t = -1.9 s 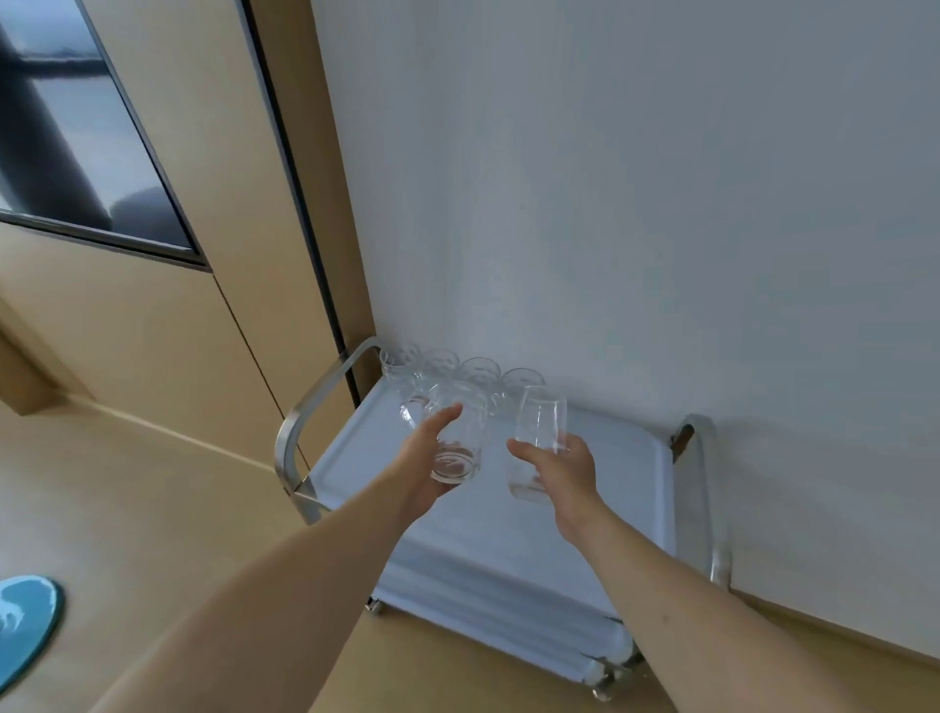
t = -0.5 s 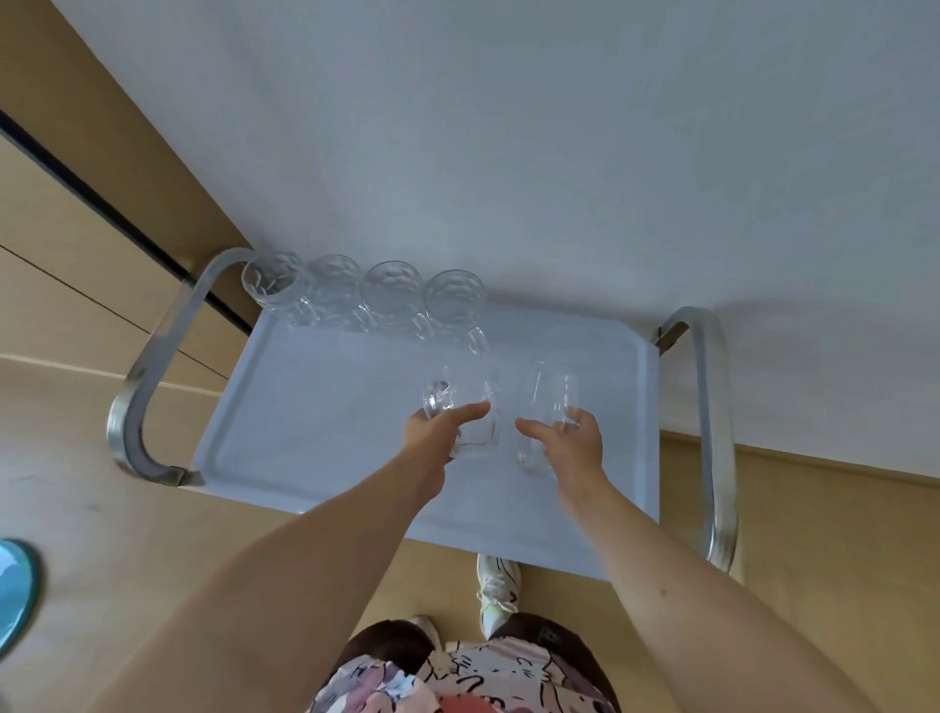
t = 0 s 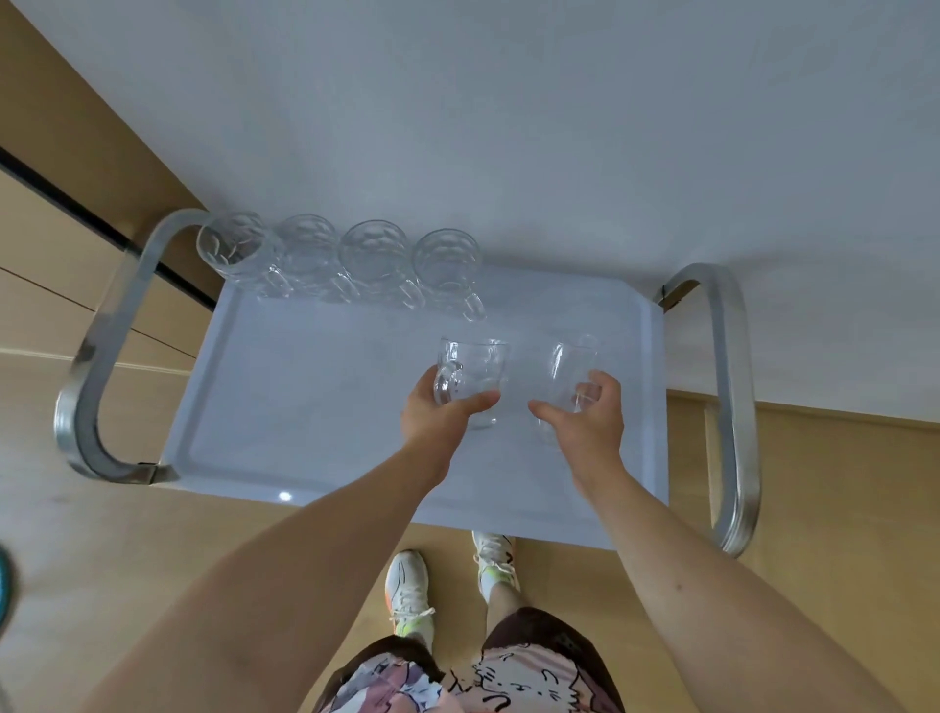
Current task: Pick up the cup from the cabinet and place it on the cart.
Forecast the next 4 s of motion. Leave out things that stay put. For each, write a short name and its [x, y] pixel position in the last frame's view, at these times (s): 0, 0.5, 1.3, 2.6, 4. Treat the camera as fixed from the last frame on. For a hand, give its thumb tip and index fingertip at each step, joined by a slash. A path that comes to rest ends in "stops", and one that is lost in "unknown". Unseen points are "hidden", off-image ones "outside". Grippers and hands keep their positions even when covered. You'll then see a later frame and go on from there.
clear glass mug with handle: [472, 379] [492, 368] [479, 393] [514, 337] [539, 290]
clear tall glass tumbler: [566, 385] [573, 382] [564, 420] [591, 395] [615, 345]
left hand: [498, 396]/[468, 374] [512, 406]/[467, 353] [491, 438]/[442, 387] [531, 368]/[531, 294] [516, 309]/[561, 251]
right hand: [528, 403]/[581, 373] [522, 408]/[580, 382] [513, 439]/[581, 403] [542, 410]/[607, 391] [568, 361]/[627, 344]

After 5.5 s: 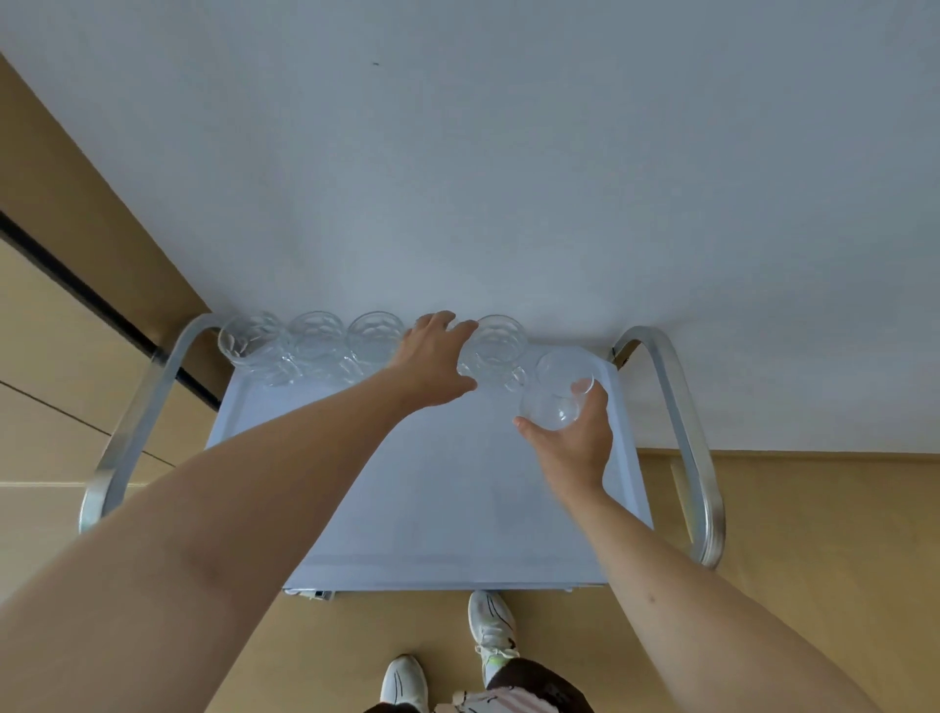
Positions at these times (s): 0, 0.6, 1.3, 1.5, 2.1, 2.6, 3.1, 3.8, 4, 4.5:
clear tall glass tumbler: [558, 390] [504, 461] [546, 700] outside outside [363, 632] [379, 569] [399, 519] [407, 503] [430, 464]
left hand: [472, 380]/[470, 320] [427, 464]/[412, 393] [430, 686]/[397, 584] outside/[380, 646] outside/[314, 665] [332, 632]/[311, 587] [354, 575]/[335, 542] [376, 516]/[362, 490] [384, 493]/[378, 469] [399, 478]/[397, 470]
right hand: [514, 417]/[567, 388] [461, 487]/[522, 444] outside/[558, 631] outside/[531, 676] outside/[406, 712] [348, 657]/[372, 612] [358, 588]/[390, 537] [379, 530]/[415, 490] [388, 512]/[423, 473] [412, 469]/[450, 444]

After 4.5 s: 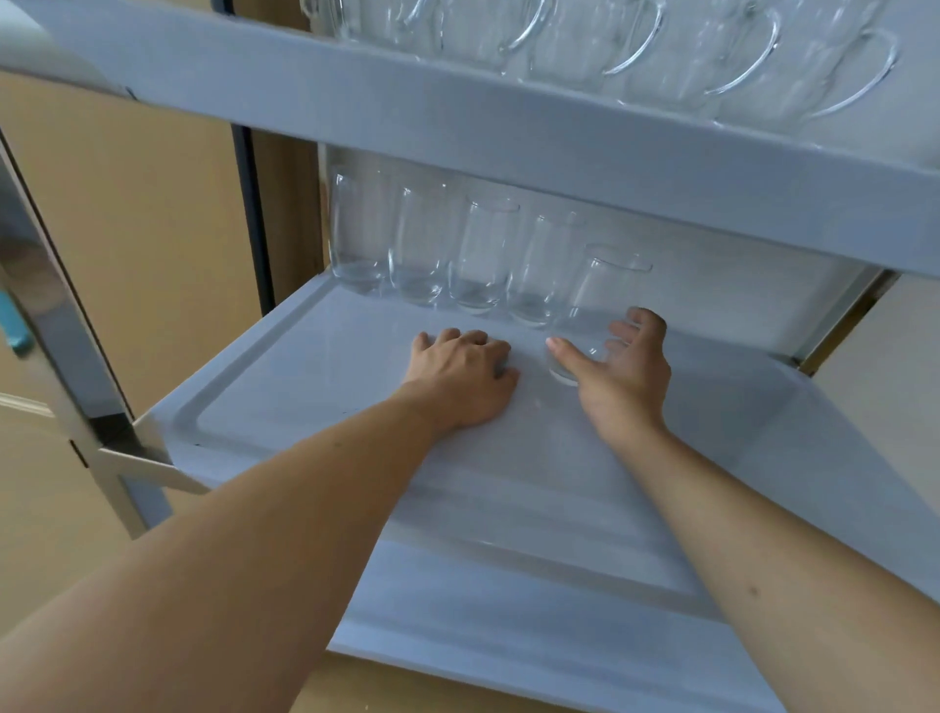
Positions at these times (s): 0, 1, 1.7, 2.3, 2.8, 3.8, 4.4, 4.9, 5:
clear tall glass tumbler: [599, 313] [605, 278] [606, 279] hidden hidden hidden hidden hidden hidden
left hand: [511, 364]/[501, 367] [505, 362]/[495, 372] [510, 365]/[502, 366] [506, 415]/[490, 377] [643, 479]/[542, 391] unknown
right hand: [549, 337]/[625, 310] [570, 298]/[628, 283] [562, 352]/[607, 328] [546, 437]/[584, 399] [807, 548]/[780, 437] unknown

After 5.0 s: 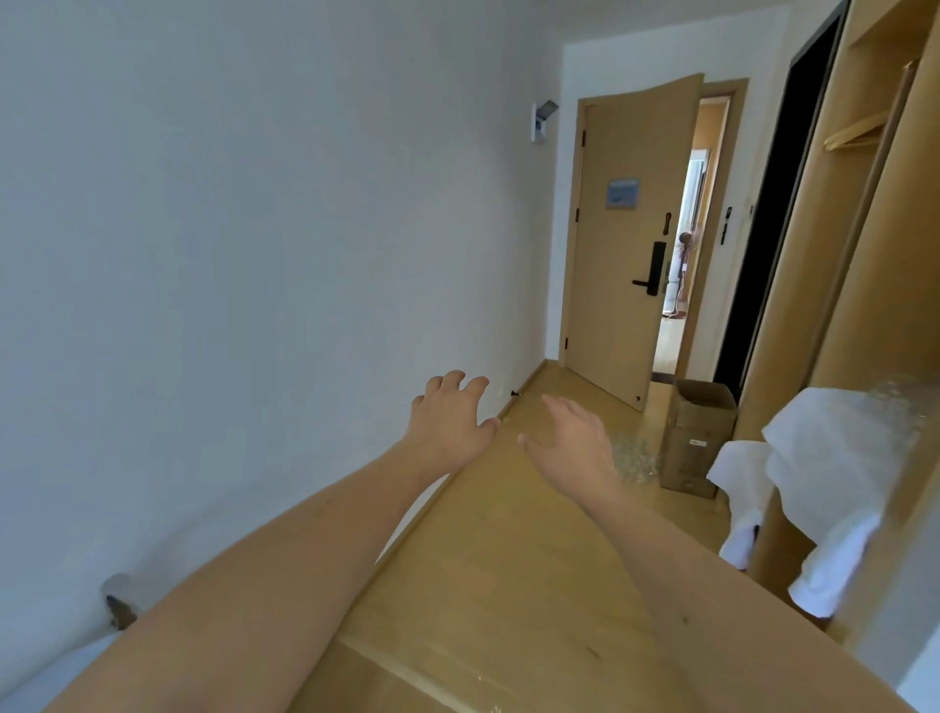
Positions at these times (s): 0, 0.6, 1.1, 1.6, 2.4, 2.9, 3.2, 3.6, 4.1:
left hand: [494, 417]/[481, 377] [577, 367]/[570, 340] [586, 333]/[589, 312] [620, 333]/[624, 318] [727, 330]/[731, 317] [801, 335]/[814, 325] [831, 341]/[850, 332] [868, 348]/[889, 345] [934, 367]/outside
right hand: [522, 433]/[547, 393] [596, 380]/[618, 355] [598, 344]/[620, 328] [635, 347]/[653, 337] [741, 339]/[765, 328] [812, 347]/[846, 340] [837, 350]/[876, 347] [874, 357]/[917, 356] outside

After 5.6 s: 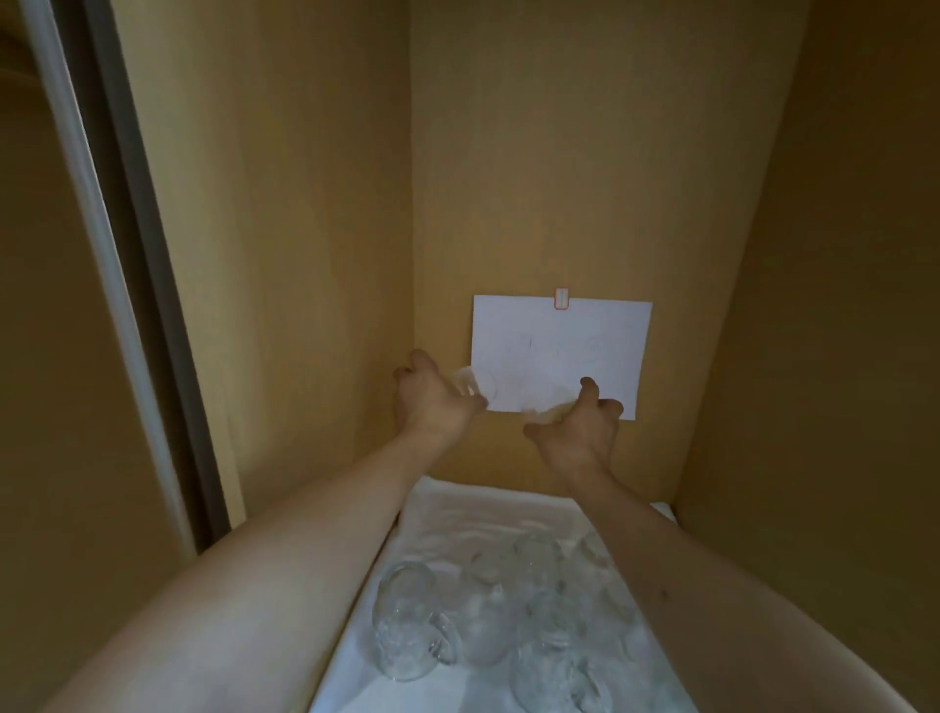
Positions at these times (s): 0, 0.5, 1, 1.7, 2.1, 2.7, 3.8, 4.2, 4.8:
clear tall glass tumbler: [449, 394] [490, 351] [502, 376] outside hidden hidden hidden hidden hidden
clear tall glass tumbler: [555, 423] [598, 372] [670, 425] outside hidden hidden hidden hidden hidden
left hand: [488, 403]/[434, 371] [508, 405]/[438, 351] [542, 460]/[446, 394] outside unknown
right hand: [524, 425]/[581, 382] [558, 420]/[643, 387] [590, 514]/[750, 444] unknown

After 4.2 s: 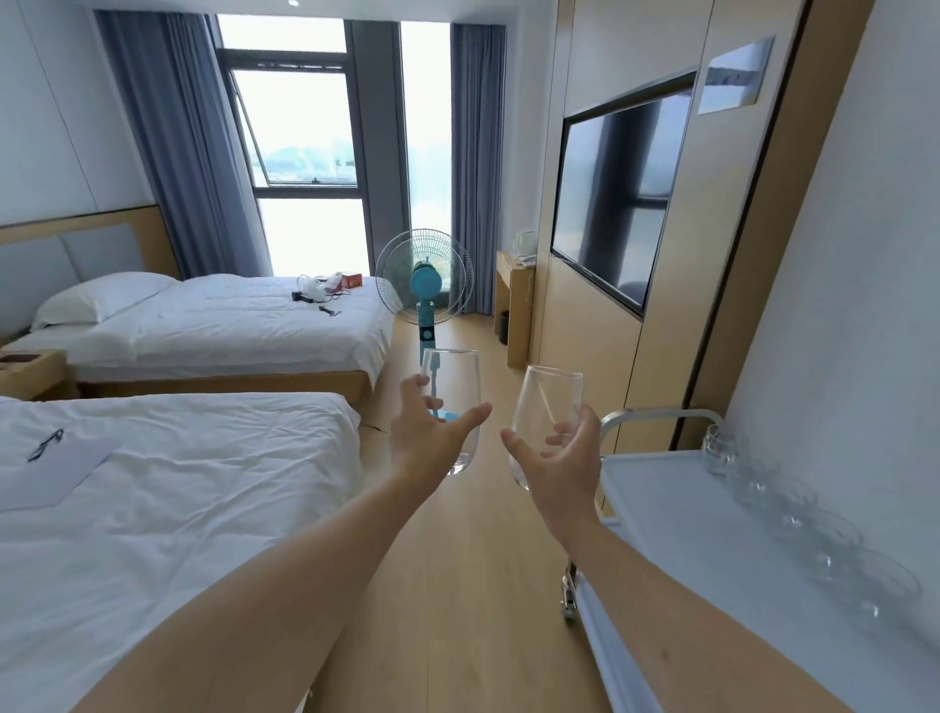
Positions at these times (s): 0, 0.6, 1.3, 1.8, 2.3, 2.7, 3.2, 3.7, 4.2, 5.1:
clear tall glass tumbler: [451, 409] [488, 360] [522, 331] [582, 379] [644, 459] [644, 512] [605, 558] [608, 572] [639, 576] [686, 597]
clear tall glass tumbler: [543, 426] [554, 372] [562, 349] [611, 413] [674, 509] [681, 565] [622, 610] [629, 630] [663, 624] [709, 641]
left hand: [489, 401]/[427, 377] [515, 353]/[472, 339] [541, 329]/[521, 318] [594, 381]/[585, 366] [655, 470]/[652, 448] [653, 527]/[654, 501] [609, 572]/[613, 548] [613, 587]/[619, 561] [642, 592]/[649, 561] [690, 612]/[693, 581]
right hand: [505, 426]/[570, 398] [527, 371]/[575, 356] [537, 341]/[584, 342] [588, 401]/[639, 413] [648, 488]/[704, 521] [654, 537]/[707, 580] [598, 584]/[645, 627] [605, 608]/[650, 646] [639, 603]/[686, 636] [685, 619]/[736, 651]

